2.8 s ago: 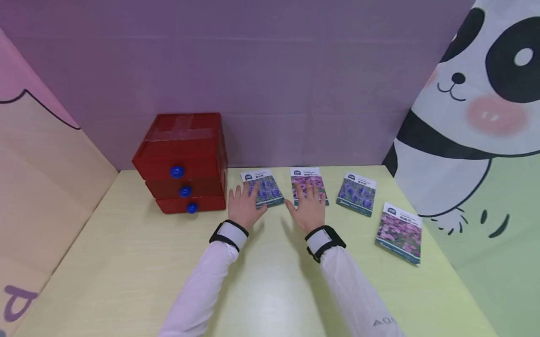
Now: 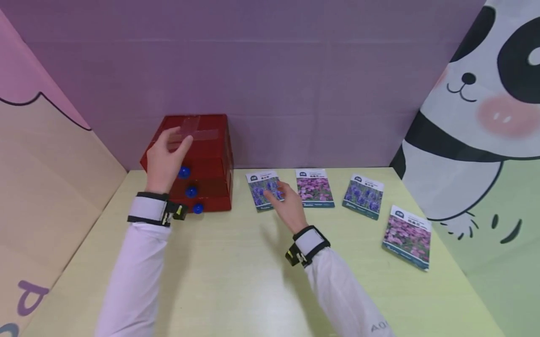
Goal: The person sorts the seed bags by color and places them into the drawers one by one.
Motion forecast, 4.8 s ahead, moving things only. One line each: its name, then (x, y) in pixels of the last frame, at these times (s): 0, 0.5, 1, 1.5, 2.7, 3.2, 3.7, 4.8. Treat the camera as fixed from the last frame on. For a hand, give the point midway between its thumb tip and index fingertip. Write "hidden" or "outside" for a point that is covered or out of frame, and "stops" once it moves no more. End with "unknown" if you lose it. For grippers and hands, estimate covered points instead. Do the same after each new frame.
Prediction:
left hand: (187, 132) (164, 137) (153, 144) (145, 151) (149, 156) stops
right hand: (272, 187) (272, 191) (272, 194) (272, 197) (263, 195) (249, 187) (235, 182) (212, 180)

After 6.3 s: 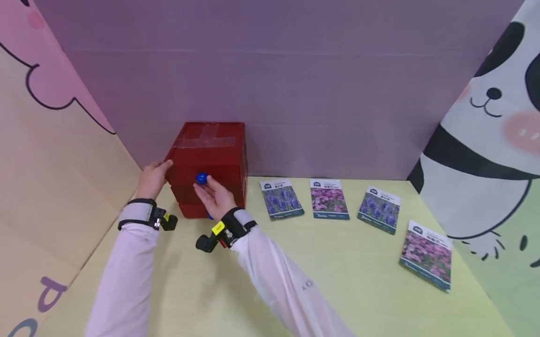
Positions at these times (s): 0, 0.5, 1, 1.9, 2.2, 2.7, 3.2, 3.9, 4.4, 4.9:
red drawer with blue knob: (202, 175) (202, 175) (201, 176) (200, 183) (199, 185) (198, 189) (195, 191) (195, 194) (193, 197) (192, 201)
right hand: (208, 176) (207, 175) (208, 176) (205, 186) (204, 188) (202, 192) (200, 196) (199, 200) (197, 205) (196, 209)

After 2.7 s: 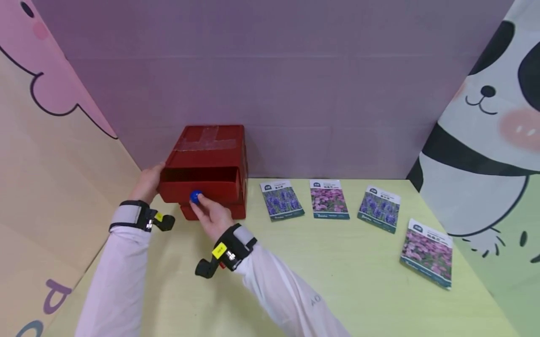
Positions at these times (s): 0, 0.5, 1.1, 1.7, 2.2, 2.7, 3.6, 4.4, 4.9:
red drawer with blue knob: (198, 190) (196, 193) (195, 195) (194, 198) stops
left hand: (168, 166) (169, 167) (169, 167) (170, 168) (169, 170) (168, 171) (166, 177) (164, 162) (171, 156)
right hand: (202, 193) (201, 198) (200, 201) (198, 206) (197, 210) (197, 211) (196, 212) (201, 219) (213, 228)

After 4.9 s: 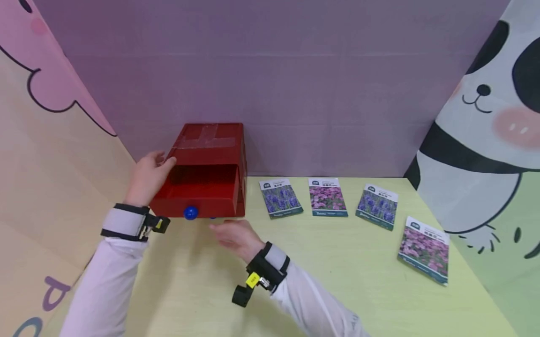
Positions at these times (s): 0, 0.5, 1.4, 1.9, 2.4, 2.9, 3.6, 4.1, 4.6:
left hand: (171, 154) (196, 156) (245, 171) (263, 179) (275, 193) (274, 200) (271, 200) (265, 201) (266, 204)
right hand: (213, 226) (239, 217) (277, 199) (293, 197) (303, 195) (307, 197) (307, 197) stops

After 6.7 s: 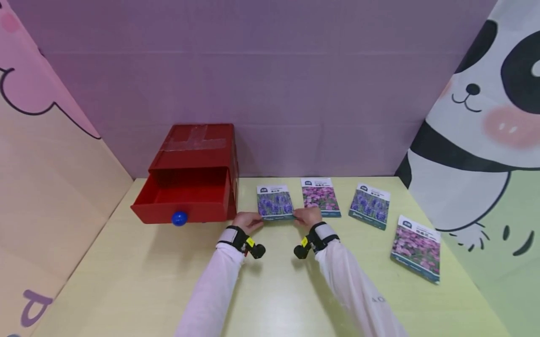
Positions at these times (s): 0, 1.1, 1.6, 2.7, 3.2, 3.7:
purple lavender seed packet: (275, 202) (280, 192) (284, 186) (288, 168) (277, 163) hidden
left hand: (263, 217) (267, 207) (270, 201) (271, 184) (259, 179) unknown
right hand: (294, 213) (298, 206) (306, 199) (316, 185) (309, 179) unknown

